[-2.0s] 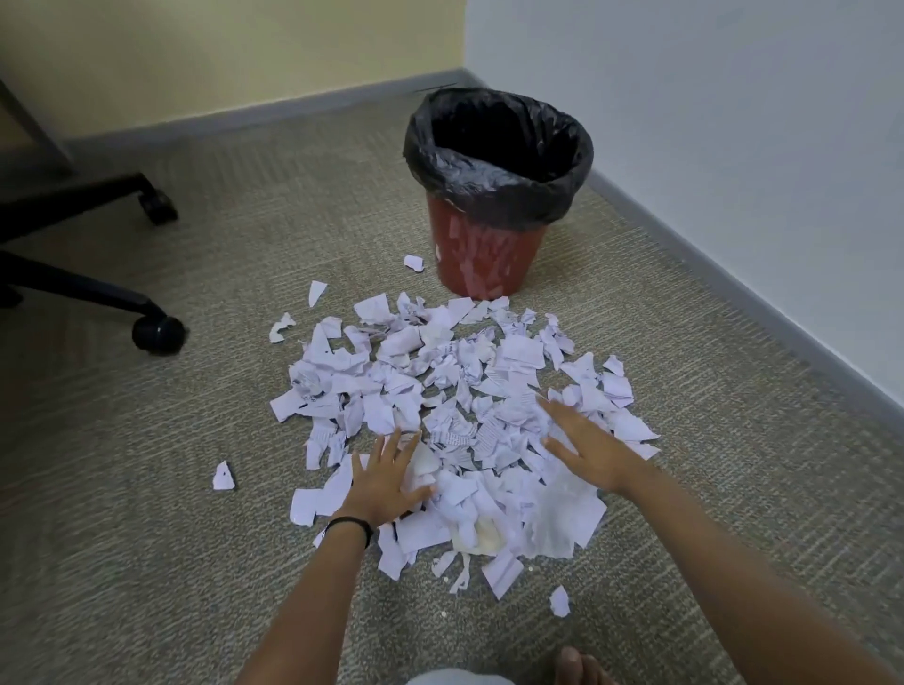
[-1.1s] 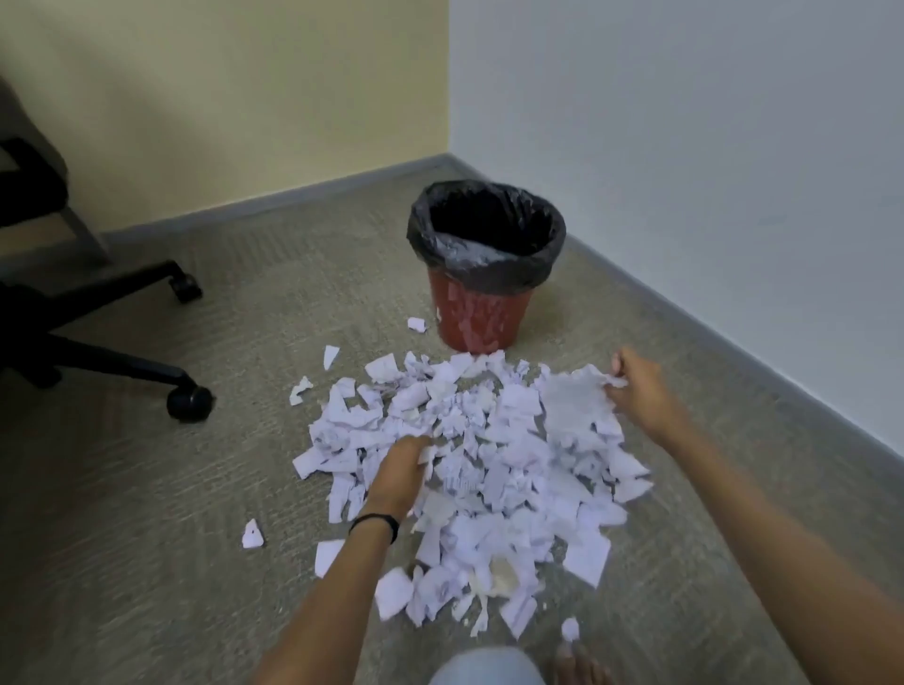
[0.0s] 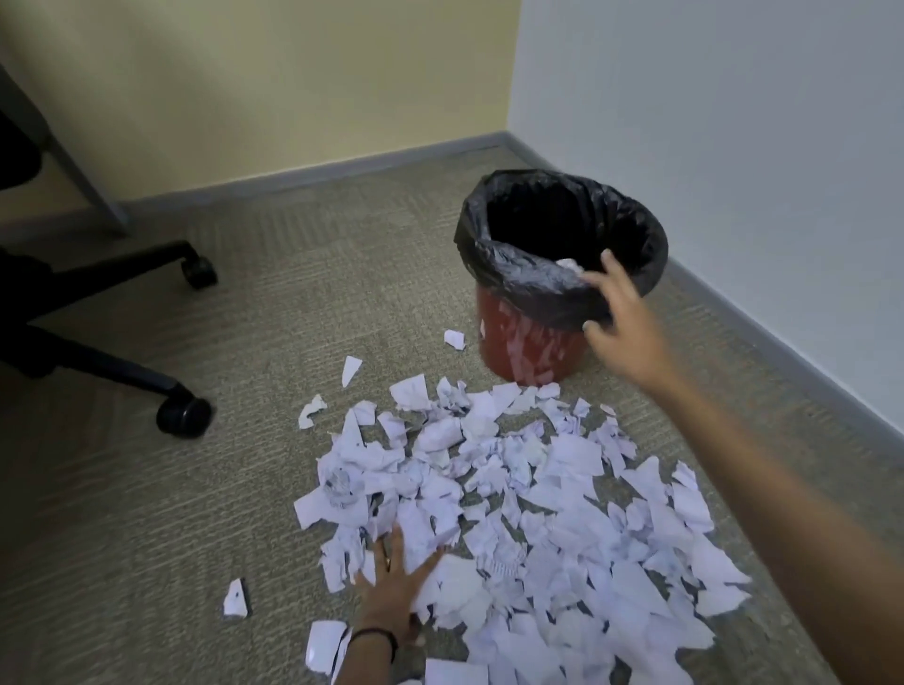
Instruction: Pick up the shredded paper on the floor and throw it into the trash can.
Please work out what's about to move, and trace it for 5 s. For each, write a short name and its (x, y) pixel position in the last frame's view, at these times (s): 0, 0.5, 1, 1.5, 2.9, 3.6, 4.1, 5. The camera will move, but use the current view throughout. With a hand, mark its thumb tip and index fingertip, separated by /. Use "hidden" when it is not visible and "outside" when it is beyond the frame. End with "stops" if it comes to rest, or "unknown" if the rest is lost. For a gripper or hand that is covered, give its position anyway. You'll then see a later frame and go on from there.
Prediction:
small white paper scrap: hidden hidden (556, 523) (619, 243) hidden hidden hidden hidden
bunch of white paper scraps: hidden hidden hidden hidden (405, 552) (506, 336) hidden hidden
bunch of white paper scraps: hidden hidden hidden hidden hidden hidden (591, 533) (628, 437)
left hand: (400, 607)/(442, 541) (410, 611)/(437, 543) (400, 584)/(431, 522) (398, 581)/(432, 533) (409, 575)/(413, 574) (514, 331)/(504, 338) (571, 246)/(542, 219) (436, 560)/(424, 492)
right hand: (593, 321)/(575, 273) (541, 580)/(533, 525) (561, 529)/(542, 522) (599, 248)/(610, 211) (604, 287)/(600, 264) (567, 543)/(589, 497) (611, 566)/(599, 559) (615, 426)/(624, 432)

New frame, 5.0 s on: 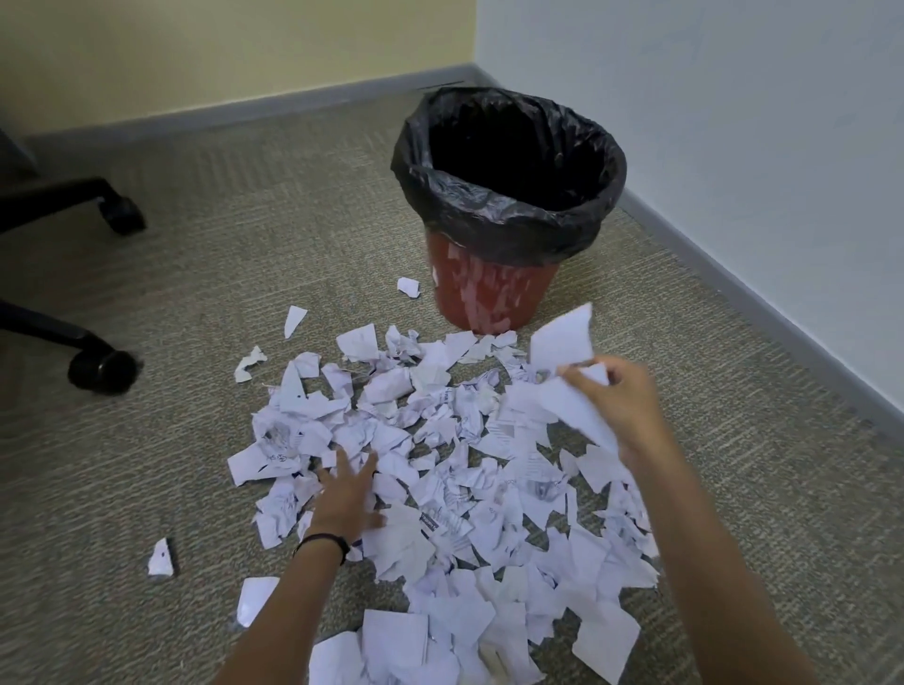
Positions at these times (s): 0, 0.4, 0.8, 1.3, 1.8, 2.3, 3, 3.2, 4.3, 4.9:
bunch of white paper scraps: (571, 376) (593, 120) hidden hidden hidden hidden hidden hidden hidden hidden
bunch of white paper scraps: hidden hidden hidden hidden (385, 423) (548, 161) hidden hidden hidden hidden
bunch of white paper scraps: hidden hidden hidden hidden (497, 508) (508, 499) (530, 410) (544, 345) hidden hidden
left hand: (381, 513)/(370, 445) (382, 514)/(372, 446) (382, 514)/(374, 446) (377, 503)/(371, 460) (387, 420)/(391, 400) (529, 177)/(513, 107) (356, 547)/(334, 467) (359, 545)/(333, 466) (353, 541)/(340, 463) (354, 545)/(341, 465)
right hand: (558, 365)/(567, 370) (582, 78)/(590, 63) (550, 269)/(531, 250) (479, 529)/(475, 488) (514, 508)/(500, 513) (523, 493)/(511, 498) (548, 412)/(540, 408) (568, 339)/(567, 326) (523, 370)/(516, 350) (436, 513)/(423, 488)

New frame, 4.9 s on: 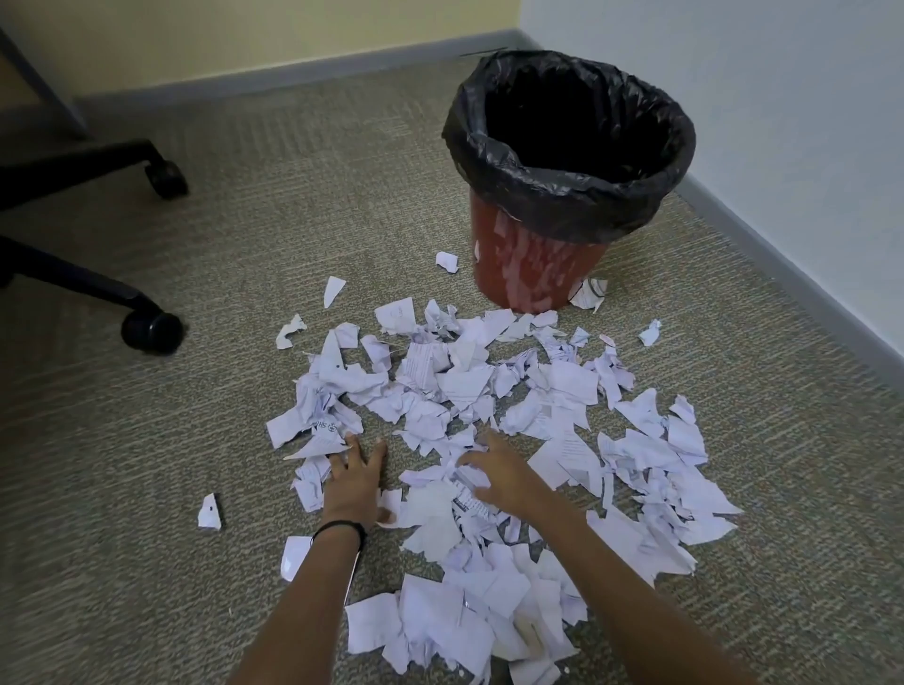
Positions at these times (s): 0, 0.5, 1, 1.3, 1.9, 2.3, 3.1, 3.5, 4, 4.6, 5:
bunch of white paper scraps: (472, 473) (488, 394) (643, 107) (573, 154) hidden hidden hidden hidden hidden hidden hidden
bunch of white paper scraps: hidden hidden hidden hidden (436, 517) (436, 517) (473, 430) (579, 217) hidden hidden hidden
left hand: (390, 512)/(378, 434) (391, 513)/(378, 434) (390, 511)/(379, 433) (390, 512)/(379, 433) (390, 512)/(379, 434) (388, 513)/(381, 434) (386, 498)/(383, 436) (386, 496)/(384, 436) (387, 497)/(383, 440) (371, 492)/(382, 470) (389, 524)/(402, 485)
right hand: (472, 487)/(459, 462) (482, 404)/(484, 384) (625, 127)/(642, 91) (592, 172)/(619, 96) (477, 475)/(473, 428) (437, 544)/(439, 476) (492, 435)/(487, 420) (585, 233)/(587, 208) (623, 174)/(618, 138) (474, 585)/(471, 513) (504, 554)/(481, 532)

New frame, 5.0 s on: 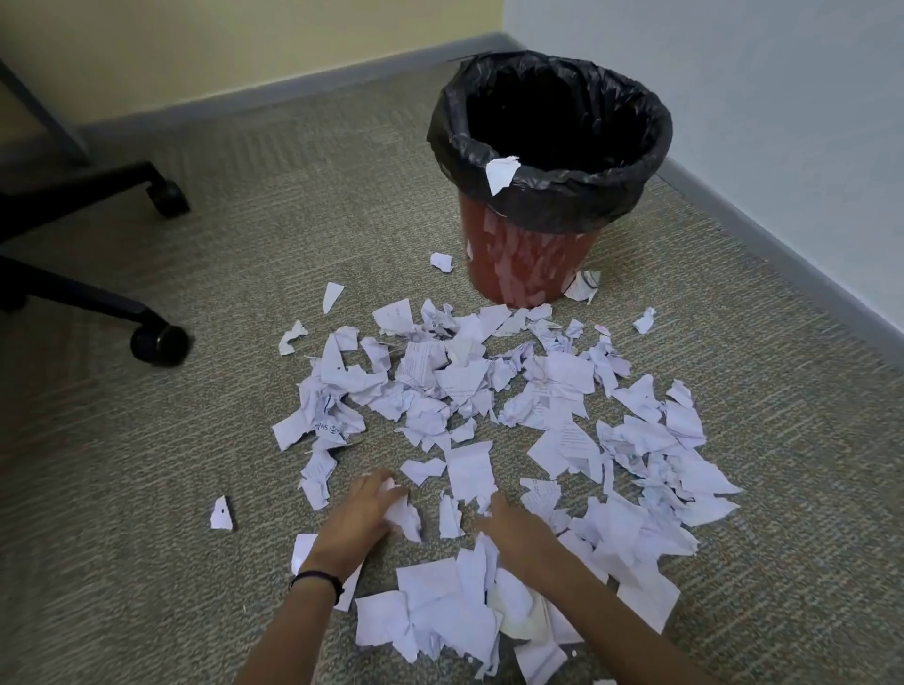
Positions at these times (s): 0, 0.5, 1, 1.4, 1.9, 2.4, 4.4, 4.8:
bunch of white paper scraps: (401, 508) (429, 435) (561, 109) hidden hidden hidden hidden hidden
bunch of large white paper scraps: (487, 544) (507, 506) (539, 481) (558, 448) (579, 385) (630, 167) hidden hidden
left hand: (394, 519)/(406, 481) (419, 424)/(427, 429) (542, 110)/(527, 67) (431, 354)/(427, 316) (403, 505)/(394, 435) (384, 502)/(390, 431) (470, 658)/(489, 623) (447, 544)/(447, 478)
right hand: (508, 543)/(485, 524) (507, 487)/(501, 476) (531, 452)/(531, 451) (560, 421)/(560, 415) (584, 355)/(589, 351) (712, 114)/(694, 103) (619, 535)/(607, 501) (661, 537)/(665, 491)

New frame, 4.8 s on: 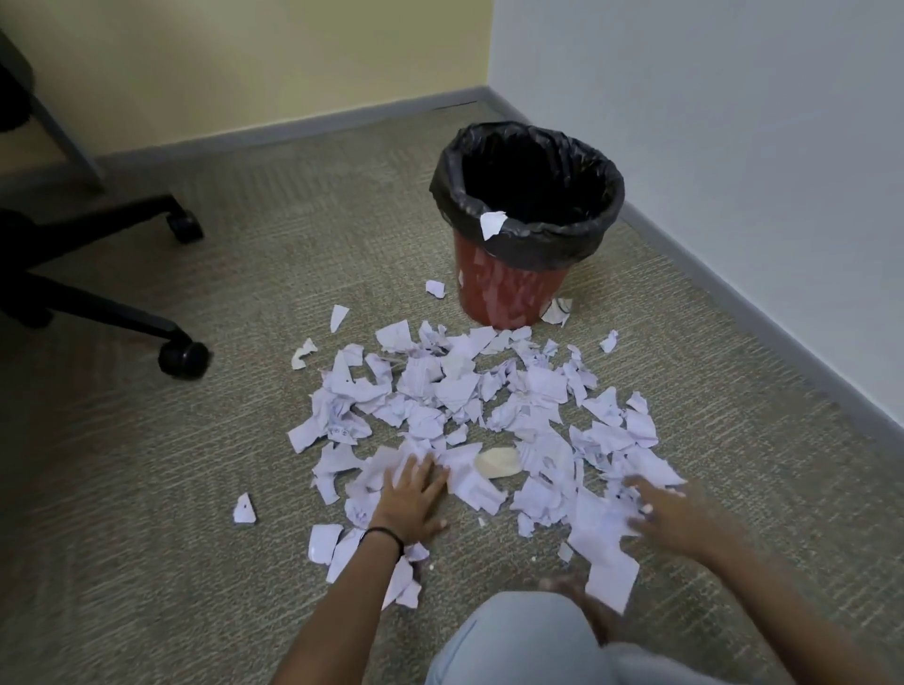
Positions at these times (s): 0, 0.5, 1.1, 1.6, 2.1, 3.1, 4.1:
bunch of white paper scraps: hidden hidden (535, 446) (567, 190) hidden hidden hidden
bunch of white and cream paper scraps: hidden hidden (494, 458) (494, 458) (494, 458) (538, 257) hidden
small torn white paper piece: (492, 223) (492, 223) (492, 223) (492, 223) (492, 223) (492, 223) (516, 191)
left hand: (444, 529)/(443, 475) (431, 560)/(427, 464) (400, 445)/(420, 410) (387, 444)/(400, 397) (384, 460)/(403, 406) (353, 509)/(387, 473) (391, 452)/(412, 420)
right hand: (618, 515)/(623, 480) (534, 459)/(521, 413) (533, 431)/(529, 436) (549, 205)/(548, 195) (552, 386)/(536, 364) (553, 279)/(540, 257) (517, 206)/(508, 197)

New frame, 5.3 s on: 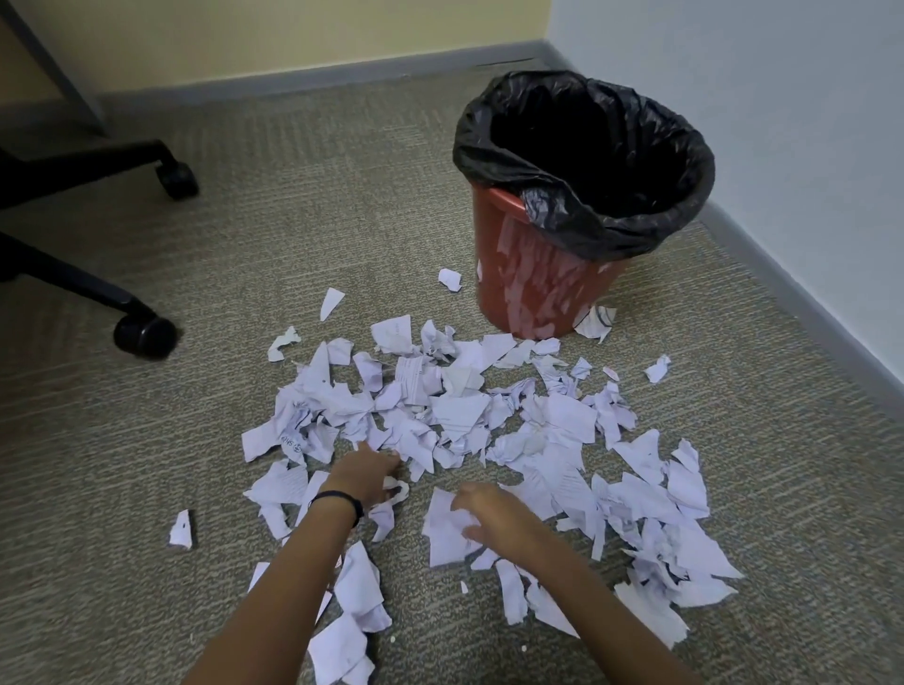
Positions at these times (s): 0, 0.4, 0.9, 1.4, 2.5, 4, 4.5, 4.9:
bunch of white paper scraps: (451, 525) (550, 312) hidden hidden hidden hidden hidden hidden
bunch of white paper scraps: hidden (539, 581) (539, 581) (536, 579) (673, 144) hidden hidden hidden
bunch of white paper scraps: hidden hidden hidden hidden (364, 473) (374, 509) (594, 202) hidden
left hand: (391, 484)/(400, 453) (382, 484)/(401, 454) (389, 490)/(399, 455) (388, 489)/(399, 454) (374, 426)/(384, 424) (363, 500)/(370, 493) (579, 190)/(582, 175) (528, 225)/(523, 147)
right hand: (465, 519)/(450, 497) (553, 332)/(563, 316) (649, 230)/(636, 193) (517, 561)/(535, 493) (645, 142)/(671, 114) (582, 496)/(580, 472) (584, 495)/(577, 473) (581, 454)/(585, 434)

